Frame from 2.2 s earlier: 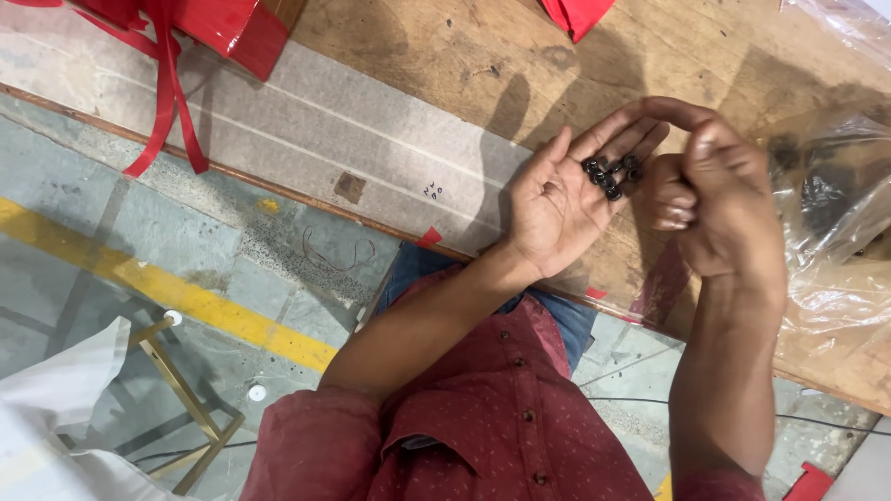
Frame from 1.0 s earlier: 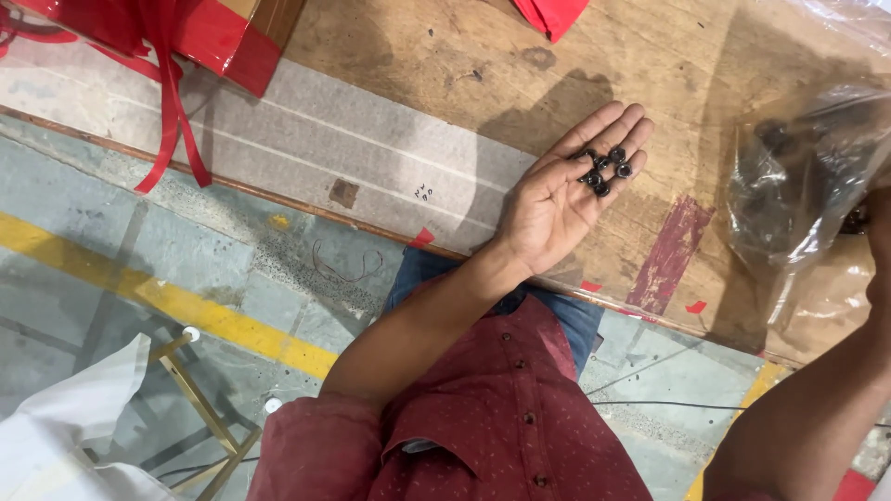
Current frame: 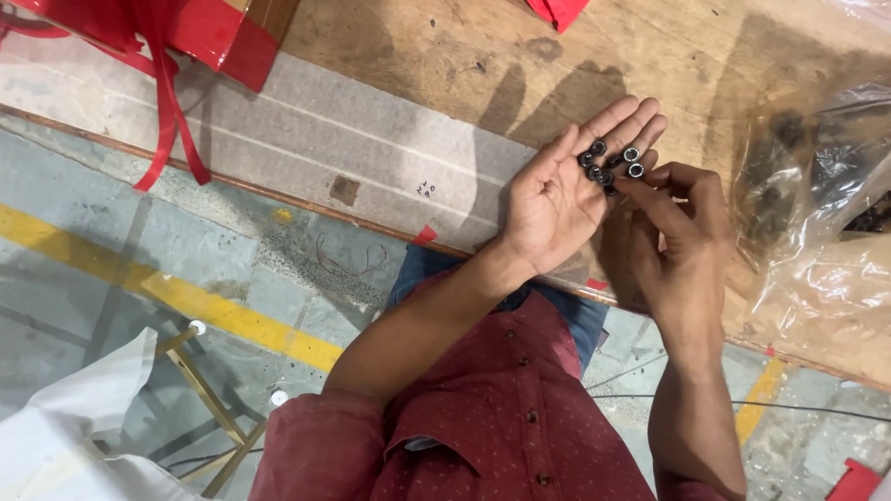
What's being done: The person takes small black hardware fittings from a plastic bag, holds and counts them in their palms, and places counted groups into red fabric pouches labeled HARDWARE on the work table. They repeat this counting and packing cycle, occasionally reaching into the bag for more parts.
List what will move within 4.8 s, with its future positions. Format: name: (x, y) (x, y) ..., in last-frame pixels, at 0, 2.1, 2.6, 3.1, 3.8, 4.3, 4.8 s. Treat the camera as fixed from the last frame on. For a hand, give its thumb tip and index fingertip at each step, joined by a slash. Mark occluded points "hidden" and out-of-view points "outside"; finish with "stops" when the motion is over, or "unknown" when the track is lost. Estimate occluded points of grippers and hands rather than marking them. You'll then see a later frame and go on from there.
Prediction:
handful of small black fittings: (608, 164) (673, 194) (734, 222) (817, 207) (722, 156) hidden hidden
red fabric HARDWARE pouch: (560, 11) outside (740, 22) (667, 177) (658, 164) (646, 165) (648, 153)
left hand: (566, 125)/(635, 98) outside outside (687, 130)/(705, 148) (659, 123)/(690, 123) (706, 129)/(703, 117) (695, 128)/(696, 115)
right hand: (645, 223)/(626, 184) (808, 193)/(686, 144) (848, 224)/(756, 179) outside/(841, 153) (734, 138)/(701, 124) (677, 168)/(666, 157) (674, 131)/(661, 121)

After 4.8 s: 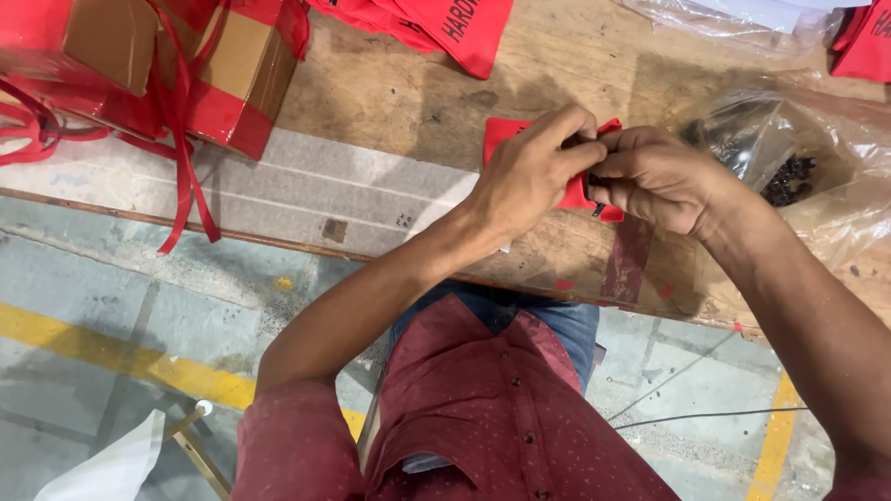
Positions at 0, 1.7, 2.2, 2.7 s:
red fabric HARDWARE pouch: (568, 184) hidden outside outside
left hand: (596, 159)/(595, 150) (515, 187)/(526, 174) (517, 189)/(527, 175) (516, 172)/(523, 159)

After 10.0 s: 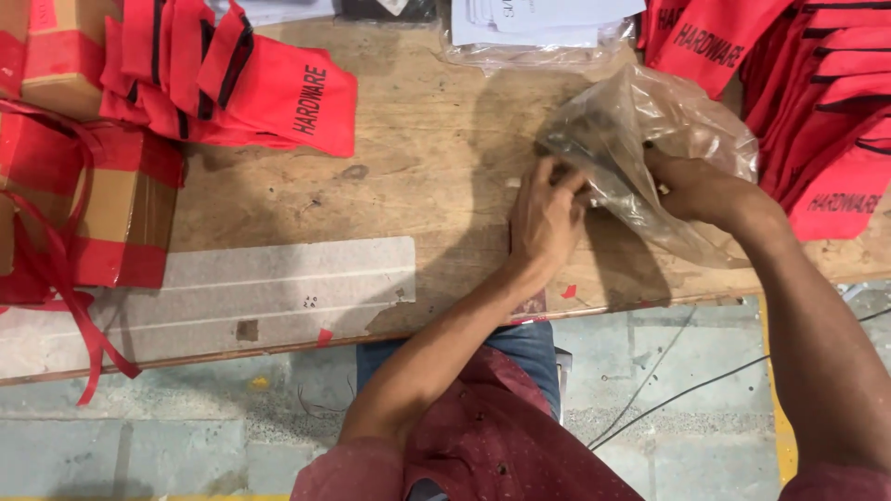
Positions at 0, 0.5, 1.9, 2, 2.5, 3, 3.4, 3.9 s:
handful of small black fittings: hidden hidden hidden hidden (474, 221) (489, 215) (503, 217) (498, 226)
left hand: (576, 213)/(588, 174) (580, 186)/(581, 175) (456, 182)/(491, 174) (429, 187)/(486, 176) (425, 212)/(471, 196) (417, 217)/(463, 198) stops
right hand: (648, 199)/(633, 159) (644, 187)/(633, 171) (681, 151)/(669, 142) (674, 145)/(665, 140) (468, 234)/(450, 223) (499, 204)/(476, 193) (514, 190)/(491, 193) (507, 218)/(485, 202)

